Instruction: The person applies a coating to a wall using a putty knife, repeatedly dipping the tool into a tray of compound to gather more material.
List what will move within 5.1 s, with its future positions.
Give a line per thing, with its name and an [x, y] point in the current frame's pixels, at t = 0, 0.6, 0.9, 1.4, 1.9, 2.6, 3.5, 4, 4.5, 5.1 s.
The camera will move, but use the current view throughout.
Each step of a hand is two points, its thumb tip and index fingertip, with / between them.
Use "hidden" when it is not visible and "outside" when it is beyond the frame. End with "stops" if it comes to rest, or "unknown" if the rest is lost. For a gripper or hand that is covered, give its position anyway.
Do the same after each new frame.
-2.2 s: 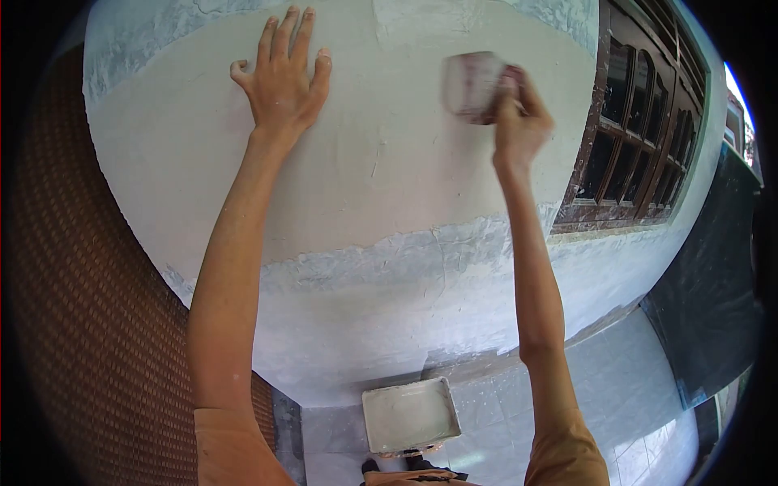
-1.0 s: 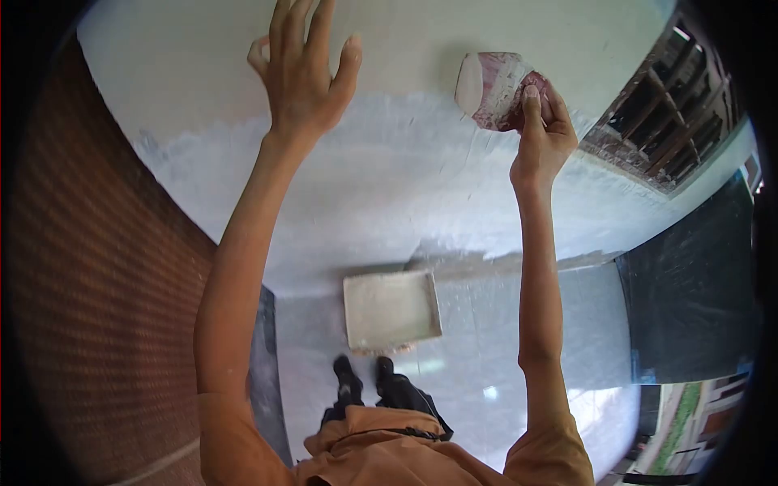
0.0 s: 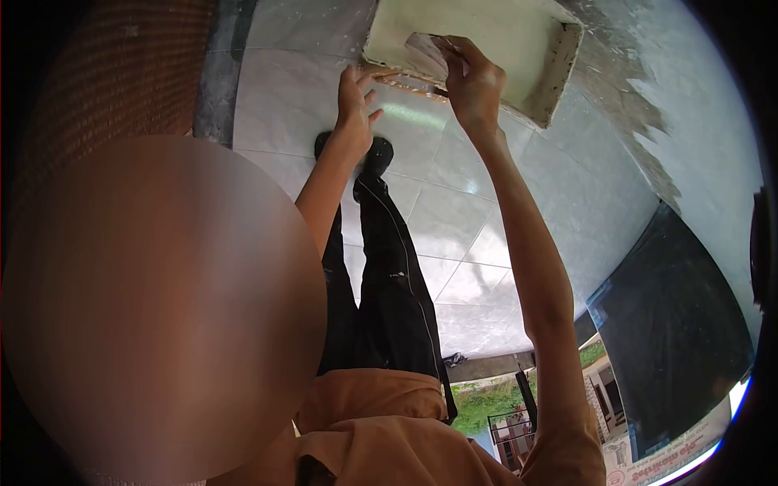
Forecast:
maroon plaster-stained putty scraper: [432, 51] [405, 52] [414, 57] [416, 46] [525, 25] hidden hidden hidden hidden hidden
left hand: [350, 66]/[357, 73] [337, 57]/[358, 54] [337, 57]/[357, 55] [344, 57]/[358, 58] [315, 21]/[326, 25] unknown
right hand: [452, 51]/[445, 38] [424, 51]/[412, 40] [438, 56]/[421, 43] [427, 32]/[415, 21] [559, 43]/[547, 23] unknown

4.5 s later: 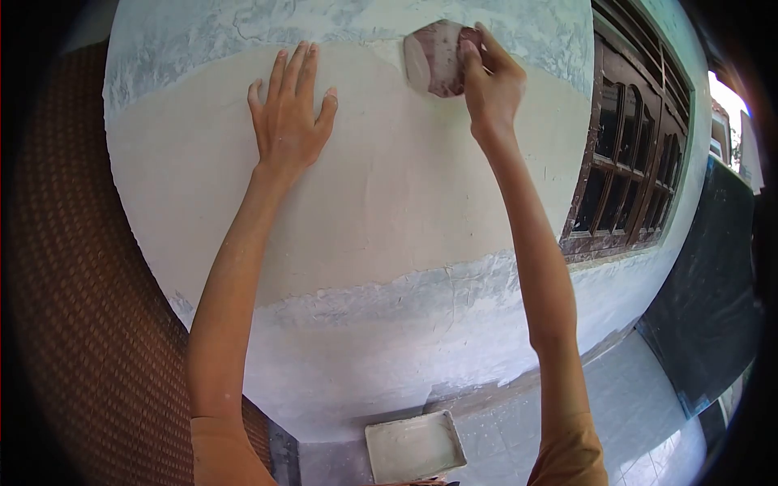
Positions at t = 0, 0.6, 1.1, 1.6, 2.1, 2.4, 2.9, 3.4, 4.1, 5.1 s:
maroon plaster-stained putty scraper: [440, 58] [469, 50] [407, 53] [391, 63] [457, 54] [409, 53] [479, 53] [413, 51] [433, 43] [429, 53]
right hand: [472, 45]/[481, 26] [484, 36]/[491, 28] [438, 37]/[446, 30] [418, 45]/[425, 36] [484, 40]/[485, 33] [440, 38]/[450, 29] [508, 43]/[516, 38] [445, 40]/[456, 30] [464, 34]/[474, 23] [460, 40]/[467, 33]

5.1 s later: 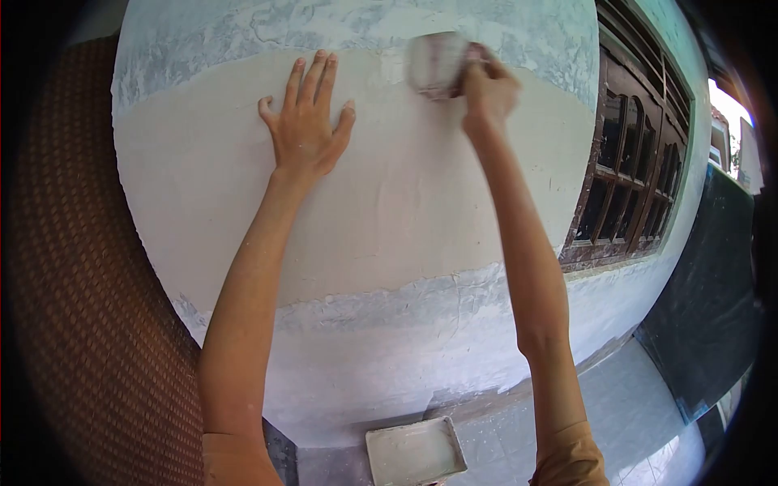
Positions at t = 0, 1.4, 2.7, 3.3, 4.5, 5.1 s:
maroon plaster-stained putty scraper: [444, 64] [510, 81] [487, 78] [412, 87] [426, 460] [403, 481]
right hand: [474, 53]/[480, 47] [541, 80]/[542, 69] [516, 75]/[521, 67] [438, 70]/[450, 60] [433, 457]/[432, 450] [409, 479]/[403, 476]

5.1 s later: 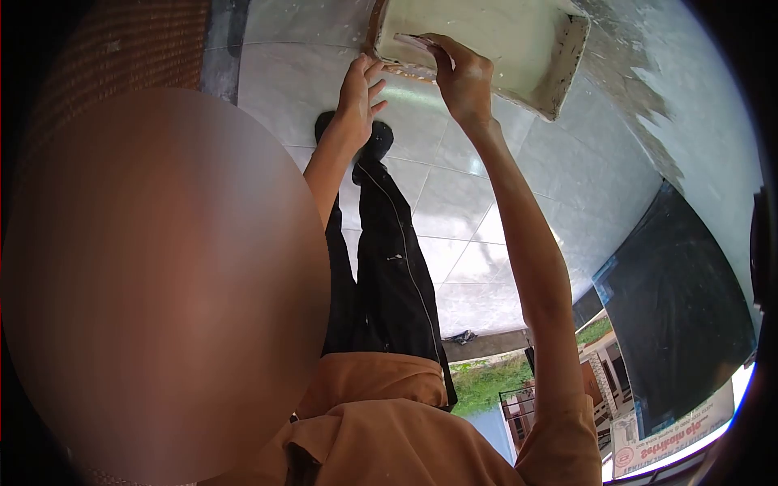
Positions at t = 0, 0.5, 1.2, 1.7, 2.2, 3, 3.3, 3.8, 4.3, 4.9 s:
maroon plaster-stained putty scraper: [419, 46] [409, 57] [419, 28] hidden hidden hidden hidden hidden hidden hidden
left hand: [364, 54]/[366, 60] [362, 55]/[367, 58] [302, 59]/[313, 58] unknown
right hand: [437, 48]/[428, 33] [432, 58]/[423, 42] [432, 16]/[428, 2] unknown

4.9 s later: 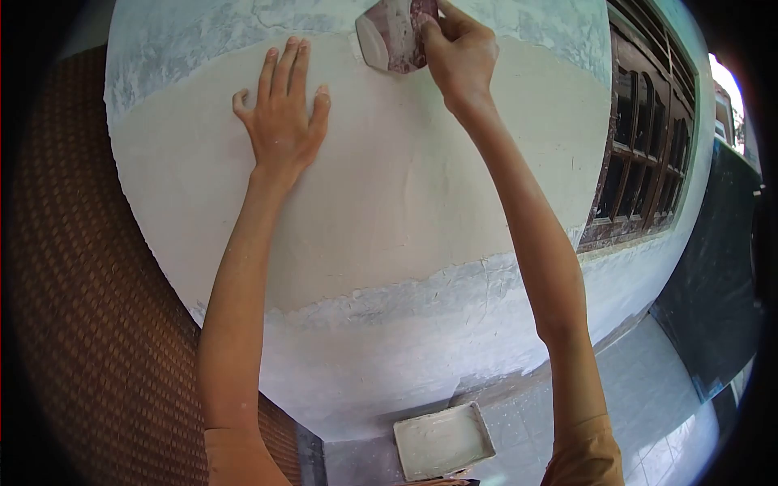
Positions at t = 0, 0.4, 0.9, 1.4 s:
maroon plaster-stained putty scraper: [396, 35] [418, 54] [454, 54] [504, 66]
right hand: [435, 19]/[445, 1] [458, 45]/[468, 28] [478, 45]/[493, 30] [529, 59]/[534, 48]

